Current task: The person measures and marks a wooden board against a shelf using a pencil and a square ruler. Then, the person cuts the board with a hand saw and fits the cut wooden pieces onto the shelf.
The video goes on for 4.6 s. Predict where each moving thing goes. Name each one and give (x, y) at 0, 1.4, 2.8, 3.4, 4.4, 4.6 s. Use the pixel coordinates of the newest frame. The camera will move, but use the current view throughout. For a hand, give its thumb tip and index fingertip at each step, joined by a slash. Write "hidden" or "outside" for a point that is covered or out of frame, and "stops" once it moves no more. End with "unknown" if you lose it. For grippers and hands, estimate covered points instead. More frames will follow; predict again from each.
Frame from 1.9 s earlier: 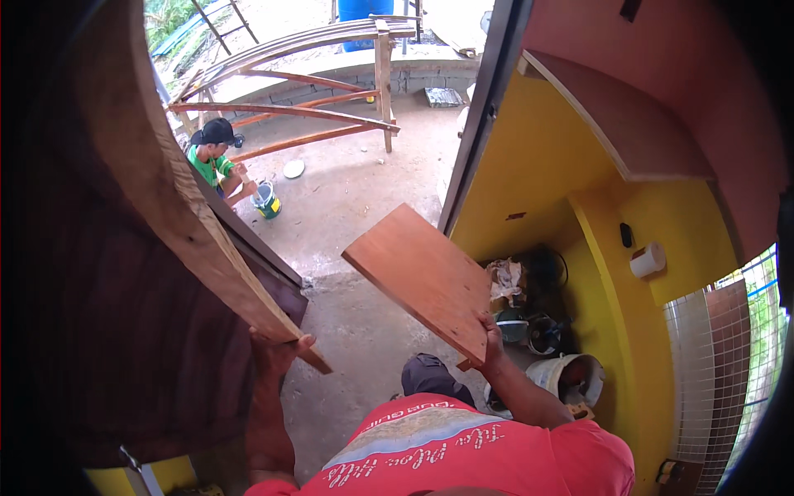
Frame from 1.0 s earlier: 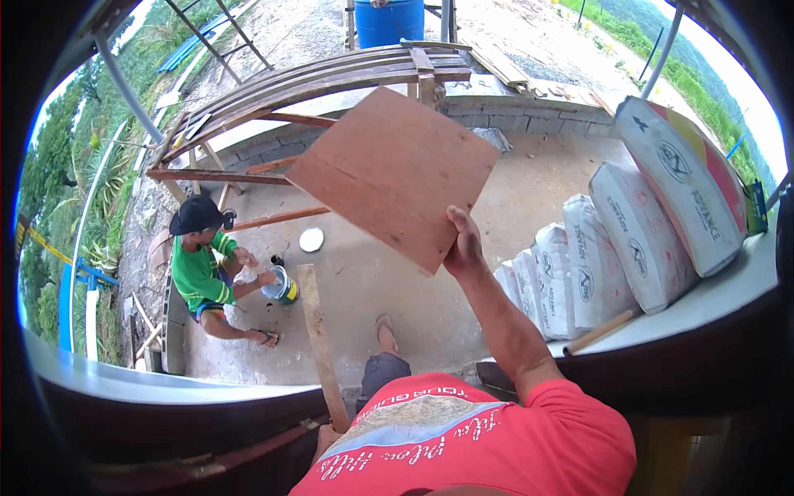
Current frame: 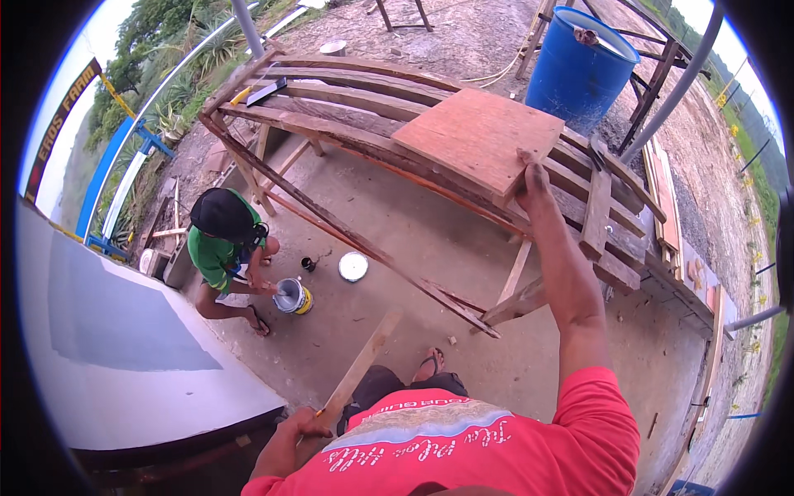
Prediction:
long narrow wooden strip: (354, 378) (587, 336) (726, 428) (672, 480) (657, 479) (663, 478)
left hand: (331, 434)/(316, 428) (568, 349)/(558, 335) (715, 434)/(713, 436) (714, 437)/(711, 438) unknown
right hand: (520, 150)/(516, 153) (626, 414)/(621, 415) (701, 451)/(698, 457) (666, 482)/(661, 487) (649, 485)/(646, 489) (648, 490)/outside

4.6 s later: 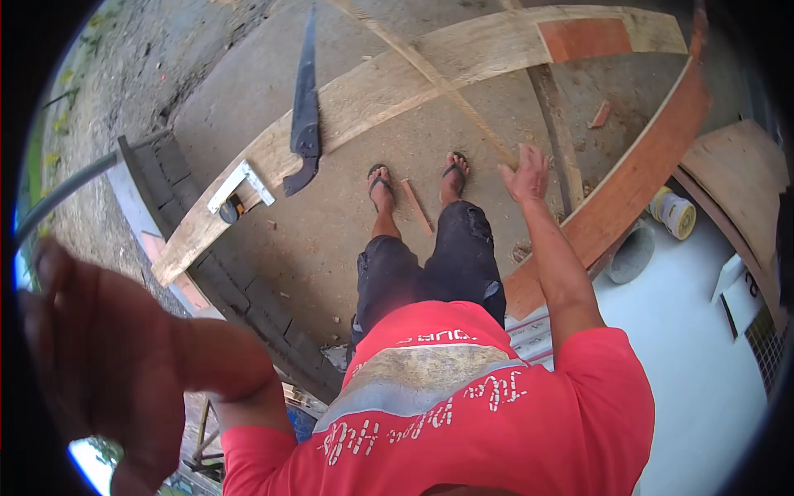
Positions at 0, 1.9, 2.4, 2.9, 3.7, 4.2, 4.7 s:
long narrow wooden strip: (440, 84) (524, 170) (520, 172) (530, 175) (547, 176) (552, 175) (547, 165)
yellow pencil: hidden hidden hidden hidden (495, 144) (493, 139) (456, 157)
metal try square: (238, 180) (482, 149) (464, 165) stops
right hand: (505, 169)/(520, 146) (505, 163)/(518, 132) (502, 161)/(509, 135) (498, 160)/(506, 133) (498, 158)/(506, 134) (497, 159)/(506, 134) (504, 154)/(512, 126)

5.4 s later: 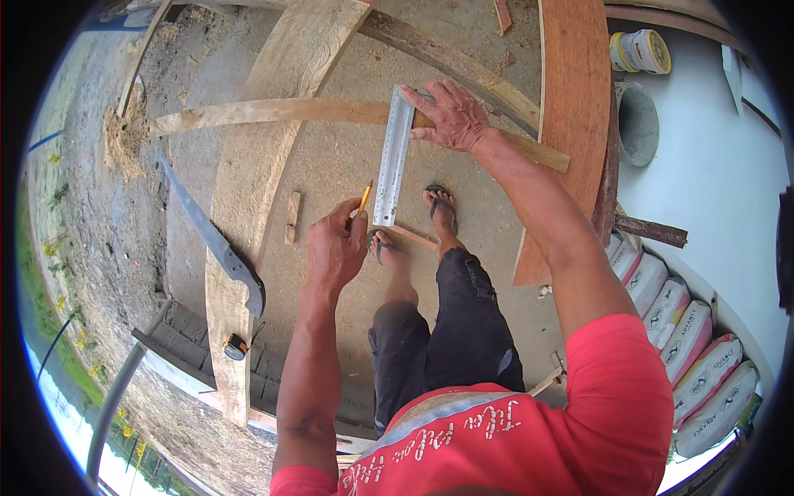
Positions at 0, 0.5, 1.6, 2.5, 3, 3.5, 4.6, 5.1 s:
long narrow wooden strip: (360, 112) (351, 130) (351, 131) (355, 133) (363, 131) (363, 131) (380, 38) (393, 51)
yellow pencil: (365, 197) (373, 150) (381, 124) hidden hidden hidden hidden hidden
metal try square: (395, 151) (390, 137) (393, 131) (391, 143) (568, 75) (581, 83) stops
hand saw with black handle: (217, 244) (217, 244) (217, 244) (217, 244) (217, 244) (217, 244) (254, 209) (393, 126)
left hand: (359, 217)/(358, 204) (372, 166)/(368, 157) (379, 138)/(378, 134) unknown
right hand: (413, 136)/(404, 89) (422, 148)/(396, 102) (425, 151)/(398, 103) (419, 147)/(400, 99) (590, 109)/(609, 107) (527, 115)/(546, 88) (448, 88)/(467, 79) (441, 73)/(453, 85)

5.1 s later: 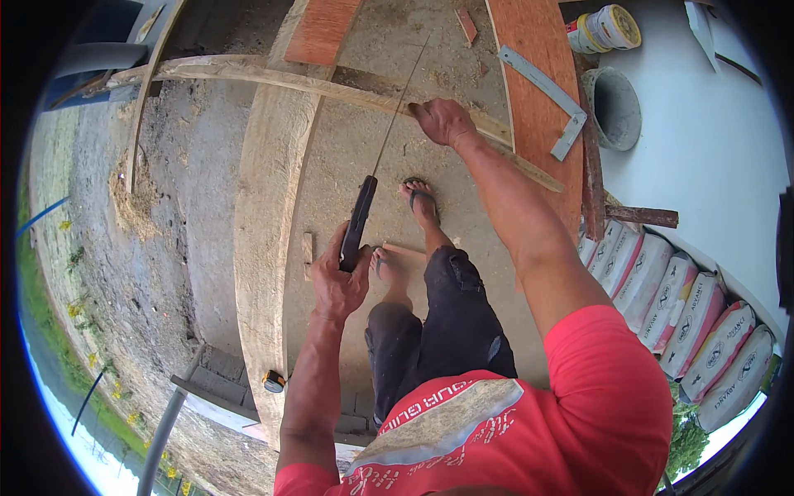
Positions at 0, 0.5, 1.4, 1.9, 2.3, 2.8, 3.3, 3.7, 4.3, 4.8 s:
long narrow wooden strip: (362, 98) (358, 92) (340, 93) (335, 97) (329, 96) (340, 92) stops
hand saw with black handle: (375, 174) (378, 183) (351, 125) (348, 169) (348, 121) (350, 181) (347, 208) (350, 238) (349, 211) (343, 198)
left hand: (365, 249)/(351, 225) (368, 261)/(353, 235) (352, 200)/(337, 177) (352, 241)/(336, 218) (349, 195)/(335, 174) (348, 243)/(333, 221) (348, 257)/(334, 235) (355, 286)/(339, 262) (347, 264)/(333, 241) (342, 254)/(332, 229)
right hand: (410, 111)/(425, 118) (406, 102)/(425, 114) (369, 89)/(393, 99) (361, 94)/(385, 100) (359, 96)/(382, 100) (389, 105)/(388, 96) stops

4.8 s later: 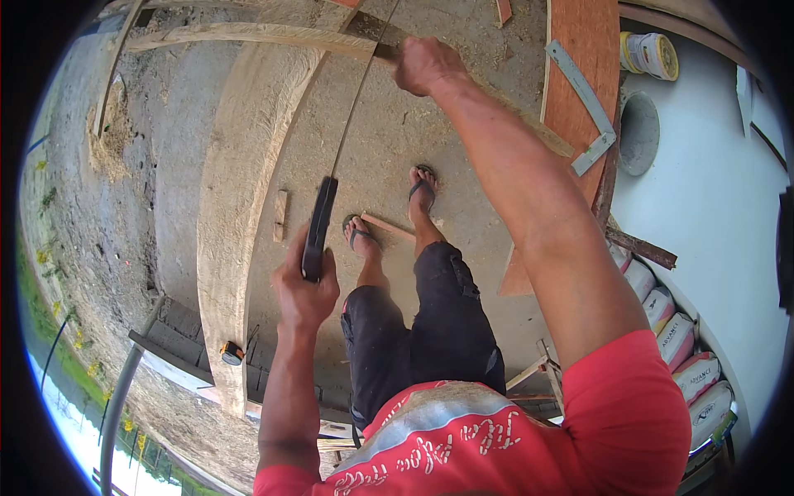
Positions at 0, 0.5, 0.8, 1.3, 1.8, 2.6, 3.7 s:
long narrow wooden strip: (355, 46) (352, 49) (363, 46) (363, 47) (364, 47) (333, 47) (361, 44)
hand saw with black handle: (334, 171) (340, 156) (342, 204) (338, 209) (338, 214) (366, 49) (345, 180)
left hand: (324, 240)/(315, 209) (329, 225)/(316, 195) (331, 273)/(318, 243) (330, 271)/(319, 239) (330, 268)/(318, 239) (352, 139)/(338, 113) (332, 251)/(317, 224)
right hand: (412, 70)/(411, 61) (410, 69)/(405, 62) (413, 71)/(416, 60) (417, 72)/(417, 62) (415, 69)/(416, 59) (392, 73)/(400, 60) (399, 71)/(409, 63)

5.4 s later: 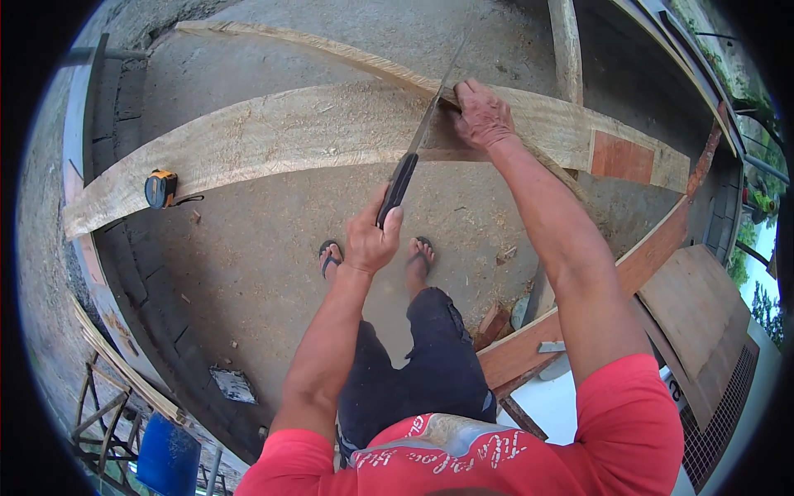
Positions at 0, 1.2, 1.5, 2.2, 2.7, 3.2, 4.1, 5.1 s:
long narrow wooden strip: (409, 79) (394, 120) (401, 121) (404, 120) (411, 120) (404, 139) (404, 142) (433, 147)
hand saw with black handle: (419, 139) (419, 160) (409, 253) (428, 160) (431, 177) (453, 150) (439, 174) (392, 270)
left hand: (400, 225)/(388, 199) (413, 243)/(399, 217) (405, 311)/(397, 281) (416, 251)/(402, 227) (423, 255)/(408, 229) (432, 246)/(421, 217) (422, 262)/(412, 236) (376, 363)/(368, 337)
right hand: (458, 113)/(465, 98) (444, 138)/(451, 126) (457, 141)/(463, 127) (452, 141)/(458, 128) (459, 145)/(464, 132) (460, 164)/(471, 154) (461, 167)/(468, 155) (470, 167)/(474, 160)

